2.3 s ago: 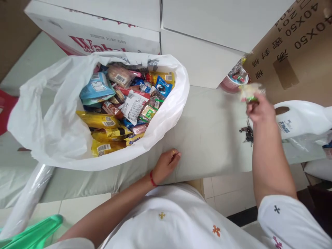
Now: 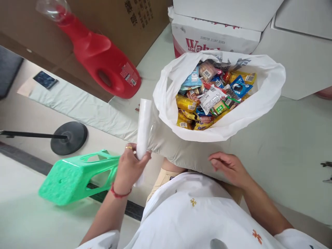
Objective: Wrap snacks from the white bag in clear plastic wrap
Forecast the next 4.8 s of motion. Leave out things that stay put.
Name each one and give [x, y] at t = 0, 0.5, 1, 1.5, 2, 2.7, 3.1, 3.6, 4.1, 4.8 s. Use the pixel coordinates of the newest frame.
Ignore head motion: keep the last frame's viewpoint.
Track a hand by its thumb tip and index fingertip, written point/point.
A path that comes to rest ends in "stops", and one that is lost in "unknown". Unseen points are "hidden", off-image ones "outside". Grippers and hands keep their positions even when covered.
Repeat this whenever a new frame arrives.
roll of clear plastic wrap: [143, 140] [157, 148] [191, 154] [197, 151] [209, 162] [228, 161] [235, 162] [231, 169] [233, 172] [212, 177]
sheet of clear plastic wrap: hidden hidden hidden [228, 134] [249, 156] [262, 165] [266, 165] [272, 173] [281, 174] [275, 176]
left hand: [151, 150]/[141, 148] [164, 164]/[162, 160] [189, 160]/[193, 151] [216, 168]/[208, 152] [220, 157]/[214, 150] [242, 164]/[228, 154] [250, 161]/[236, 154] [245, 163]/[233, 162] [246, 160]/[232, 158] [217, 161]/[211, 163]
right hand: [212, 160]/[207, 161] [172, 144]/[172, 148] [200, 138]/[198, 139] [252, 134]/[250, 136] [286, 132]/[283, 133] [294, 150]/[294, 153] [292, 148]/[292, 151] [298, 149]/[301, 151] unknown

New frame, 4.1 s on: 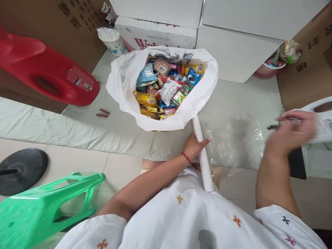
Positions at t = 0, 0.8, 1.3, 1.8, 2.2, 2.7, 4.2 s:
roll of clear plastic wrap: [202, 152] [185, 162] [96, 158] [106, 137] stops
sheet of clear plastic wrap: [236, 142] [234, 145] [227, 148] [221, 139] [221, 136] [229, 133] [228, 134]
left hand: [211, 138]/[200, 140] [187, 146]/[182, 149] [107, 151]/[89, 157] [116, 119]/[113, 119] [200, 146]/[205, 147] [214, 105]/[213, 107] [211, 114]/[211, 105]

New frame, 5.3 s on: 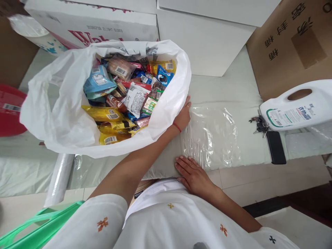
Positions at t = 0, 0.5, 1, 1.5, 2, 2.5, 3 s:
left hand: [188, 111]/[193, 102] [210, 134]/[212, 128] [195, 124]/[192, 112] [192, 125]/[187, 111] [191, 120]/[187, 110] [188, 121]/[188, 111] [188, 120]/[186, 109]
right hand: [179, 178]/[174, 165] [177, 175]/[174, 165] [202, 129]/[202, 118] [218, 125]/[219, 116] [217, 135]/[213, 123] [214, 170]/[205, 156] [192, 194]/[183, 180]

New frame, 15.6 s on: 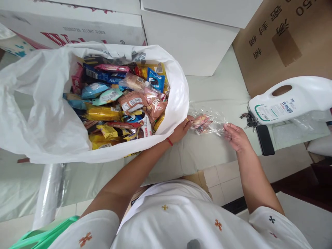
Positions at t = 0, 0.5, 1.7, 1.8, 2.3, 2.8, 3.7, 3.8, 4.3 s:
sheet of clear plastic wrap: [207, 122] [210, 124] [207, 126] [207, 126] [205, 126] [205, 125] [204, 125] [206, 125] [206, 129]
small pink and orange snack packet: [200, 123] [206, 127] [212, 132] [212, 132] [211, 132] [210, 133] [205, 133] [205, 133] [208, 132]
left hand: [192, 121]/[196, 122] [206, 127]/[204, 127] [210, 151]/[211, 139] [206, 146]/[208, 142] [211, 153]/[210, 144] [205, 141]/[210, 143] [189, 124]/[187, 124] [198, 134]/[200, 129] [206, 137]/[212, 136]
right hand: [223, 126]/[225, 132] [221, 135]/[222, 135] [221, 125]/[221, 128] [221, 124]/[221, 128] [221, 124]/[221, 128] [221, 130]/[216, 125] [207, 138]/[203, 132] [207, 138]/[203, 132] [215, 117]/[215, 111]

